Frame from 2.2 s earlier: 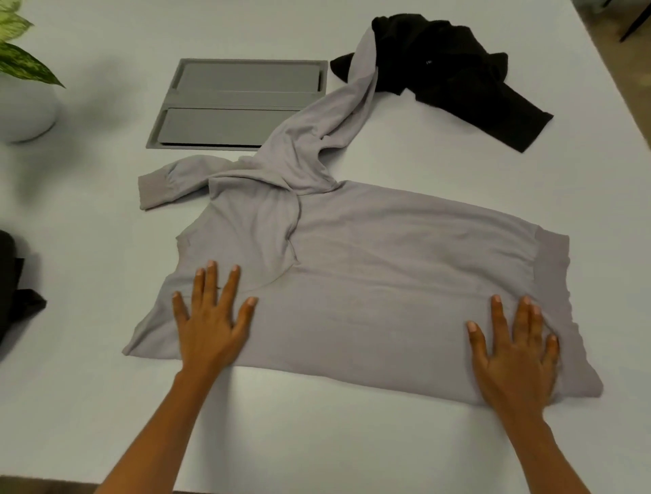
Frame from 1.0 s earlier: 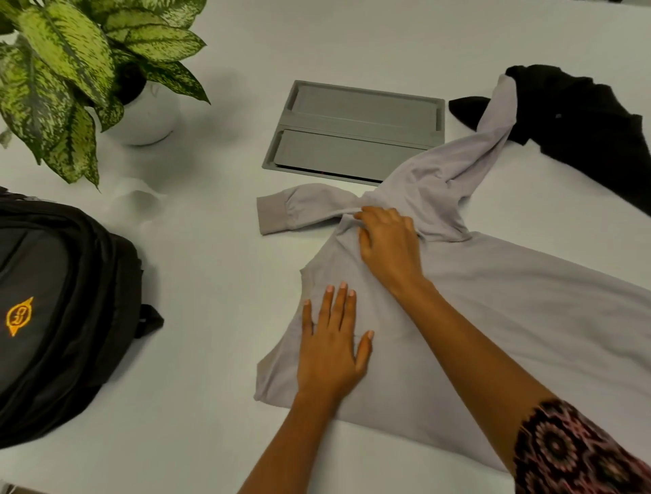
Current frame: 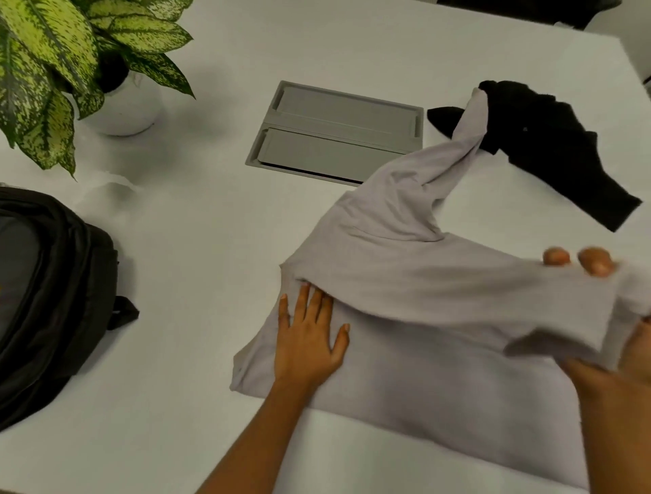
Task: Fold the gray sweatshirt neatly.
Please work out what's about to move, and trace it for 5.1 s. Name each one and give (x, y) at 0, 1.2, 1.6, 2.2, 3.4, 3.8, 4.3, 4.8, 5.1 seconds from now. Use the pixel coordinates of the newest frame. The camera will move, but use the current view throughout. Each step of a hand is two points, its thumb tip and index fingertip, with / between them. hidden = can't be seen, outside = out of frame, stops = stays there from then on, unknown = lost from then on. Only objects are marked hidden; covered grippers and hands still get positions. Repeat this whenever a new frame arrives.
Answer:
gray sweatshirt: (437, 326) (447, 342) (439, 342) (422, 322) (446, 331) (442, 333) (430, 334) (411, 337) (413, 344)
left hand: (341, 324)/(324, 291) (345, 385)/(319, 344) (406, 329)/(408, 318) (383, 369)/(374, 333) (281, 355)/(272, 356) (344, 357)/(350, 328) (376, 364)/(378, 324) (404, 345)/(403, 314) (434, 259)/(453, 234)
right hand: (585, 306)/(531, 283) outside/(615, 442) outside (648, 425)/outside (402, 293)/(406, 298) (398, 321)/(405, 300) (561, 397)/(596, 390) (593, 390)/(611, 380) (511, 276)/(514, 252)

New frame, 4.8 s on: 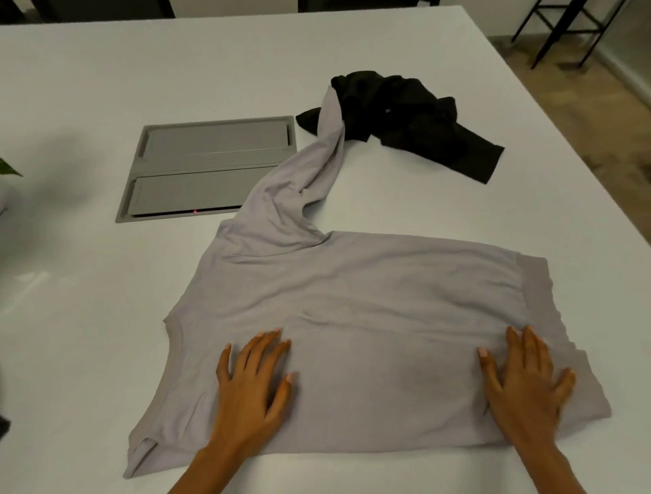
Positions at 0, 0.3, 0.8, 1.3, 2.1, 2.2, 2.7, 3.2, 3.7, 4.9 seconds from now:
gray sweatshirt: (351, 336) (366, 331) (365, 329) (355, 343) (363, 370) (363, 372) (356, 381) (357, 375) (358, 371) (312, 391)
left hand: (293, 365)/(292, 332) (325, 262)/(335, 233) (326, 240)/(315, 237) (275, 244)/(280, 235) (249, 358)/(268, 332) (245, 373)/(266, 344) (305, 391)/(278, 371) (409, 367)/(413, 330) (418, 374)/(417, 327) (63, 334)/(117, 328)
right hand: (485, 346)/(505, 327) (394, 257)/(394, 233) (363, 248)/(359, 231) (509, 275)/(503, 270) (600, 357)/(594, 350) (596, 380)/(592, 375) (583, 420)/(567, 411) (570, 326)/(581, 337) (485, 313)/(492, 294) (147, 387)/(160, 380)

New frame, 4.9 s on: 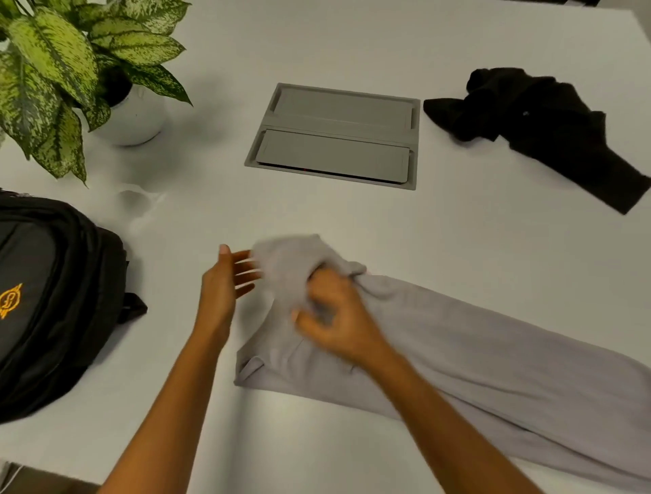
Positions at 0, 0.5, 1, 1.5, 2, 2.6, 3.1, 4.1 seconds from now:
gray sweatshirt: (432, 362) (436, 364) (433, 361) (428, 357) (439, 334) (457, 346) (454, 341) (442, 349)
left hand: (222, 247)/(255, 255) (297, 255)/(292, 270) (289, 250)/(290, 254) (315, 239)/(309, 232) (331, 235)/(323, 208) (376, 286)/(368, 253) (327, 283)/(319, 256) (311, 267)/(305, 281)
right hand: (298, 310)/(304, 308) (252, 483)/(242, 468) (407, 273)/(412, 277) (405, 272)/(414, 295) (430, 260)/(430, 260) (580, 339)/(608, 335) (548, 310)/(564, 295) (308, 409)/(309, 412)

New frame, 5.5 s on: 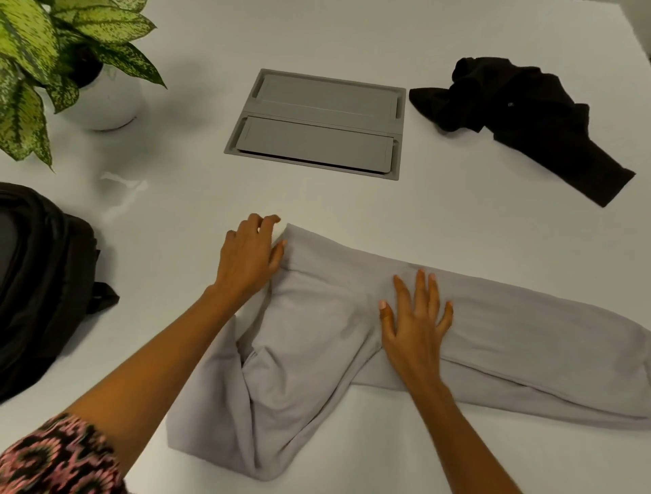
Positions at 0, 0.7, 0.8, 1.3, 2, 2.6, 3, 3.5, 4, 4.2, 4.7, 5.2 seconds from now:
gray sweatshirt: (422, 331) (412, 340) (412, 340) (426, 340) (446, 331) (457, 330) (455, 338) (457, 335) (450, 335) (450, 335) (455, 335) (456, 334)
left hand: (283, 244)/(274, 228) (276, 302)/(276, 289) (281, 306)/(285, 294) (281, 348)/(273, 321) (367, 302)/(348, 267) (355, 306)/(338, 261) (374, 316)/(376, 270) (424, 352)/(431, 317) (424, 357)/(442, 333) (423, 361)/(441, 338) (398, 297)/(379, 269) (345, 278)/(337, 252)
right hand: (382, 305)/(393, 281) (269, 359)/(274, 373) (304, 340)/(304, 349) (268, 387)/(298, 324) (478, 347)/(485, 326) (638, 310)/outside (616, 353)/(618, 345) (635, 304)/(626, 299) (635, 338)/(643, 331) (639, 345)/outside (482, 303)/(501, 281) (462, 315)/(480, 290)

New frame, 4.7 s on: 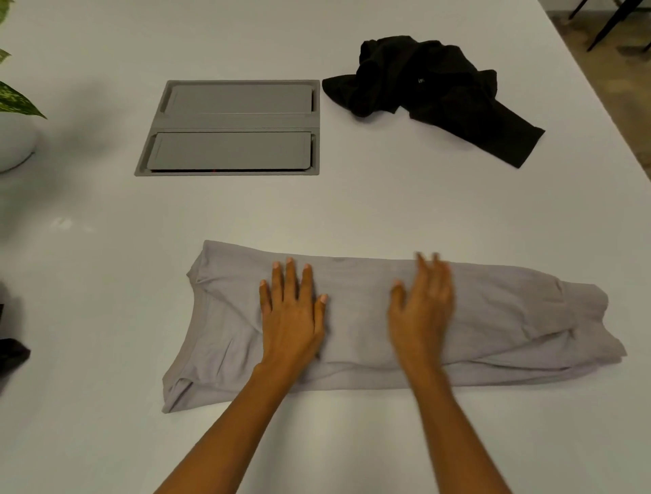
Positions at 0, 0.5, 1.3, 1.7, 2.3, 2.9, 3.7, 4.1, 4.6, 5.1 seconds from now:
gray sweatshirt: (381, 323) (382, 322) (374, 326) (377, 327) (376, 325) (379, 324) (378, 326) (383, 326) (329, 327) (314, 329)
left hand: (321, 296)/(303, 270) (264, 286)/(258, 260) (214, 279)/(214, 304) (198, 276)/(196, 290) (331, 316)/(301, 279) (352, 364)/(339, 316) (529, 339)/(522, 290) (541, 334)/(530, 291) (301, 308)/(279, 273) (320, 309)/(293, 269)
right hand: (402, 286)/(420, 260) (385, 302)/(403, 273) (292, 371)/(310, 371) (309, 390)/(316, 386) (409, 304)/(429, 278) (527, 296)/(559, 284) (569, 288)/(591, 306) (558, 286)/(573, 281) (402, 281)/(426, 268) (386, 289)/(384, 293)

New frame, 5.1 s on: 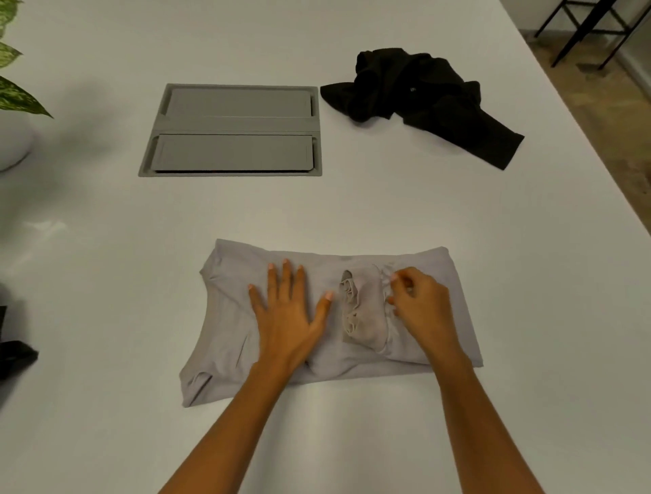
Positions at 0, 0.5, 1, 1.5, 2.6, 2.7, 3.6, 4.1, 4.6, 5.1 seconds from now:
gray sweatshirt: (331, 318) (330, 316) (331, 315) (336, 315) (396, 316) (401, 315) (313, 326) stops
left hand: (338, 297)/(306, 263) (355, 268)/(339, 270) (391, 287)/(383, 259) (373, 291)/(353, 257) (425, 305)/(398, 273) (429, 306)/(397, 273) (268, 289)/(247, 278) (297, 266)/(281, 239) (310, 289)/(293, 261) (294, 277)/(273, 244)
right hand: (397, 279)/(394, 282) (397, 289)/(419, 261) (384, 298)/(401, 270) (417, 291)/(445, 272) (498, 281)/(507, 276) (501, 276)/(508, 266) (319, 302)/(338, 273) (319, 310)/(346, 276) (321, 308)/(345, 275) (323, 309)/(352, 272)

